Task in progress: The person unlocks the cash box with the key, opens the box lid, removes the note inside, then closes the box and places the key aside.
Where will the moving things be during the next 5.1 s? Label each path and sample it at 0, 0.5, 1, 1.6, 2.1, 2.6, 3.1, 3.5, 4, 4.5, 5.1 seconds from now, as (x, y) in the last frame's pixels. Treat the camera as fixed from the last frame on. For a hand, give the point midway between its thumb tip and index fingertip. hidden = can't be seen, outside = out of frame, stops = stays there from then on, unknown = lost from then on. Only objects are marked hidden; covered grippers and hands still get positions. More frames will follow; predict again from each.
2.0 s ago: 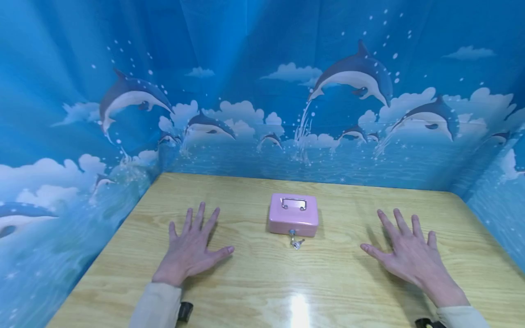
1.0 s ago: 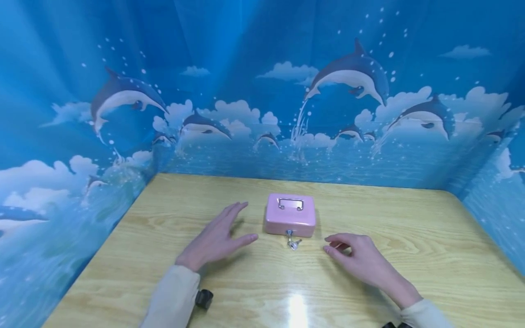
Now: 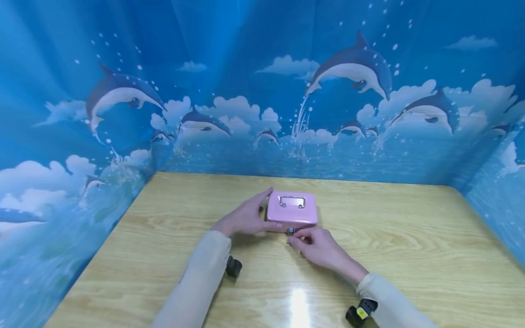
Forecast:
pink metal cash box: (292, 212) (292, 212) (293, 213) (293, 213) (292, 213) (292, 213) (292, 212) (292, 212) (292, 209) (292, 205) (291, 202)
left hand: (278, 206) (278, 208) (277, 208) (277, 211) (276, 211) (275, 211) (273, 207) (273, 199) (270, 187) stops
right hand: (288, 241) (294, 242) (297, 243) (315, 221) (310, 217) (311, 213) (311, 206) (313, 198) (315, 186) (313, 183) (310, 182)

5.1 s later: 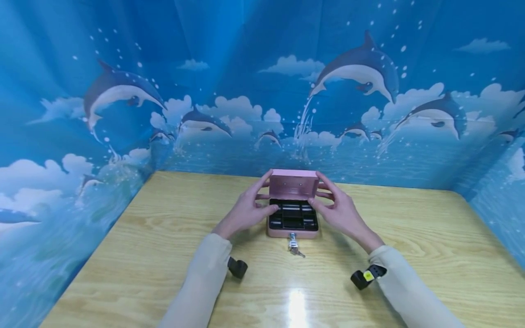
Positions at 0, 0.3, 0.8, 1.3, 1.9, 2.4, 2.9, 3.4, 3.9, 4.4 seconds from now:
black plastic coin tray: (293, 216) (293, 216) (293, 216) (293, 216) (290, 215) (290, 214) (301, 212) (316, 213) (331, 213) (346, 209)
left hand: (274, 188) (274, 189) (272, 214) stops
right hand: (312, 185) (313, 187) (309, 204) (295, 216) (291, 219) (291, 218) (302, 215) (318, 216) (334, 217) (348, 214)

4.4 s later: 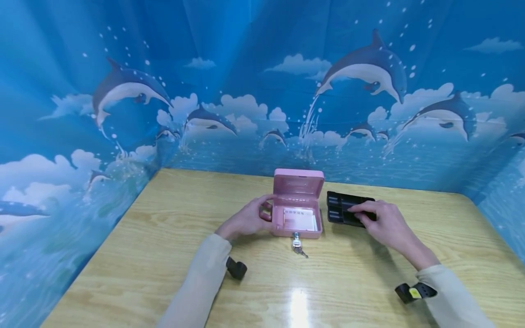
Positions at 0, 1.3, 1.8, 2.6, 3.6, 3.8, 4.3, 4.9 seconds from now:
black plastic coin tray: (351, 210) (353, 197) stops
right hand: (353, 214) (357, 197) (354, 195) (312, 212) (302, 213) (303, 210) (303, 213) (305, 217)

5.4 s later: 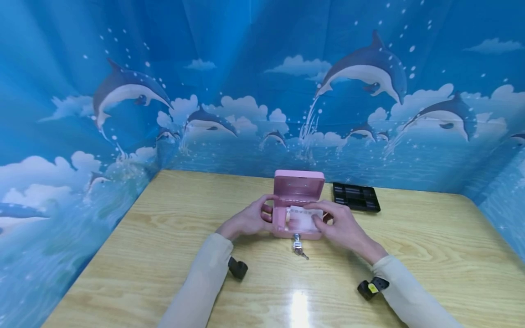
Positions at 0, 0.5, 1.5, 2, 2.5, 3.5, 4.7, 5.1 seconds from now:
pale purple banknote: (305, 219) (311, 214) (359, 210) (384, 211) (397, 209) (405, 208) stops
right hand: (309, 214) (317, 206) (363, 197) (388, 198) (404, 196) (409, 197) (407, 198) (389, 194)

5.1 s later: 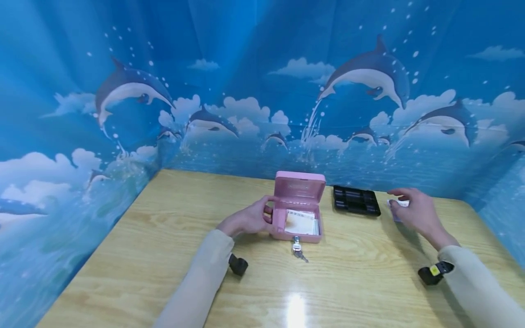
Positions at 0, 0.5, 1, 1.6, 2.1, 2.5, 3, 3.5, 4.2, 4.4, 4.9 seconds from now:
pale orange-brown banknote: (299, 222) (299, 222) (299, 222) (299, 222) (300, 223) (300, 223) (301, 222) (301, 223) (308, 219) (312, 218) (330, 220)
right hand: (390, 198) (360, 201) (330, 218) (310, 221) (302, 218) (300, 220) (301, 219) (302, 220) (312, 211) (316, 209) (333, 210)

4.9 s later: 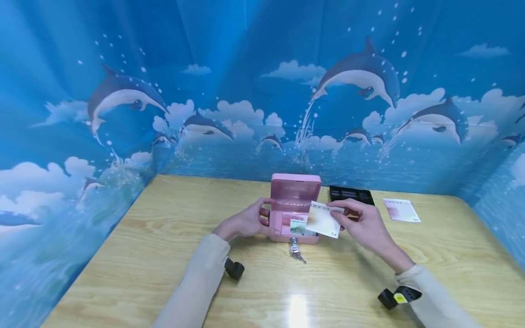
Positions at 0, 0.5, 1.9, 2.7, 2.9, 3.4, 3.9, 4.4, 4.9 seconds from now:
pale orange-brown banknote: (324, 220) (344, 230) (347, 238) (346, 242) stops
right hand: (329, 210) (346, 219) (345, 229) (334, 220) (325, 219) (309, 221) (300, 225) stops

